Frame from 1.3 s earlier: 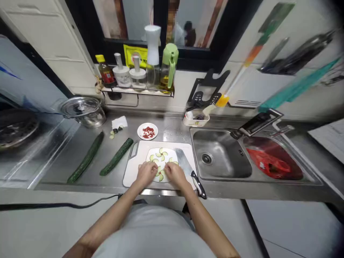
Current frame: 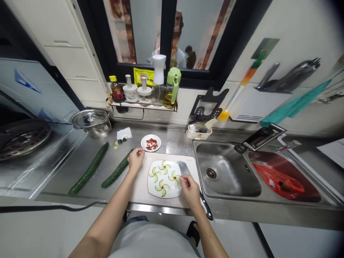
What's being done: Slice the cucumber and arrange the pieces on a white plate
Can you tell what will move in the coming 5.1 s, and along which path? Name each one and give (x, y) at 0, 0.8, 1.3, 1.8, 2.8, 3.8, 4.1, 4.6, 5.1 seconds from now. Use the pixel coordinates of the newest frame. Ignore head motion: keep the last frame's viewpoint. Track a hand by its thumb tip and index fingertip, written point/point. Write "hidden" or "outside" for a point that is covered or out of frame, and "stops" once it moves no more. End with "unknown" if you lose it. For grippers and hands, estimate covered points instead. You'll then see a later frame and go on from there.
small red chili piece: hidden hidden hidden (152, 144) (161, 164) (160, 165) (159, 167) (157, 171) (154, 172)
left hand: (143, 151)/(143, 151) (146, 144)/(146, 146) (148, 144)/(147, 145) (153, 143)/(153, 144) (161, 165)/(162, 166) (160, 165)/(159, 167) (159, 167)/(158, 168) (151, 166)/(151, 166) (152, 172)/(152, 171)
right hand: (181, 178)/(180, 179) (182, 177)/(181, 179) (184, 178)/(182, 180) (181, 175)/(180, 177) (164, 166)/(162, 166) (163, 166)/(162, 167) (161, 167)/(161, 169) (158, 171)/(158, 173) (157, 172)/(156, 174)

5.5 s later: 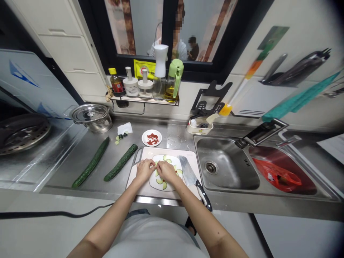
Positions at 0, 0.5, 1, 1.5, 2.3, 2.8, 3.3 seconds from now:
left hand: (154, 166)/(155, 165) (154, 166)/(155, 166) (153, 166)/(154, 165) (155, 167)/(155, 166) (155, 167)/(155, 166) (152, 166)/(153, 163) (151, 175)/(147, 167)
right hand: (158, 166)/(158, 169) (158, 167)/(158, 168) (160, 166)/(160, 167) (160, 167)/(160, 167) (161, 167)/(159, 168) (173, 168)/(171, 170) unknown

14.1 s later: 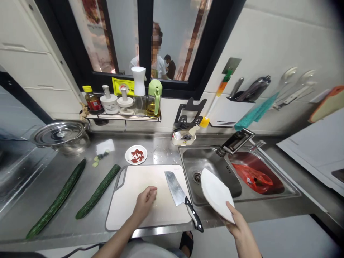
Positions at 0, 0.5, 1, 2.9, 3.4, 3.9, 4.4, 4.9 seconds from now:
empty white square plate: (217, 195) (198, 179) (171, 166) (161, 154) stops
left hand: (155, 191)/(156, 191) (167, 179)/(167, 182) (162, 171)/(161, 170) (154, 162)/(153, 160) (152, 163)/(153, 163) (150, 164)/(152, 165) (127, 168)/(128, 165) (114, 177)/(110, 170)
right hand: (224, 202)/(223, 197) (203, 187)/(203, 184) unknown

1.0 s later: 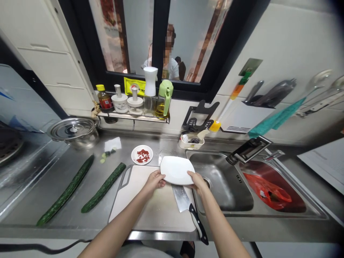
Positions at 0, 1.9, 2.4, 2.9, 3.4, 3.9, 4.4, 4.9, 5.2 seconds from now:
empty white square plate: (177, 170) (167, 157) stops
shorter cucumber with cut end: (105, 188) (105, 188) (105, 188) (105, 188) (105, 188) (104, 187) (107, 187) (125, 193) (126, 194)
left hand: (167, 174)/(166, 173) (159, 164)/(158, 162) (158, 165)/(158, 165) (155, 165)/(157, 166) (132, 167)/(134, 165) (119, 176)/(116, 168) (119, 179)/(120, 168) (137, 191)/(140, 178) (138, 192)/(142, 181)

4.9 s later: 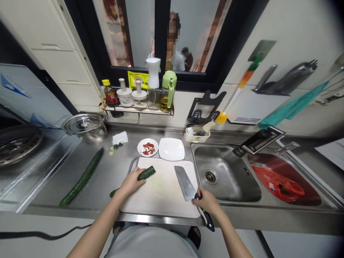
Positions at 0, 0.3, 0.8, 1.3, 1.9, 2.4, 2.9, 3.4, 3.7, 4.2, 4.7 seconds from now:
kitchen knife with black handle: (190, 191) (188, 189) (173, 178) (165, 178) (162, 178) (164, 182) (167, 187) (163, 181) (160, 177) (161, 179) (161, 181)
left hand: (144, 180)/(147, 169) (145, 182)/(148, 172) (145, 183)/(149, 172) (152, 179)/(157, 172) (151, 180)/(157, 173) (152, 181)/(157, 173) stops
right hand: (195, 201)/(198, 197) (194, 198)/(196, 194) (176, 185)/(177, 188) (169, 186)/(169, 188) (167, 186)/(167, 187) (170, 193)/(169, 192) (173, 198)/(172, 198) (169, 191)/(168, 190) (165, 186)/(164, 185) (167, 188)/(166, 187) (167, 189)/(166, 188)

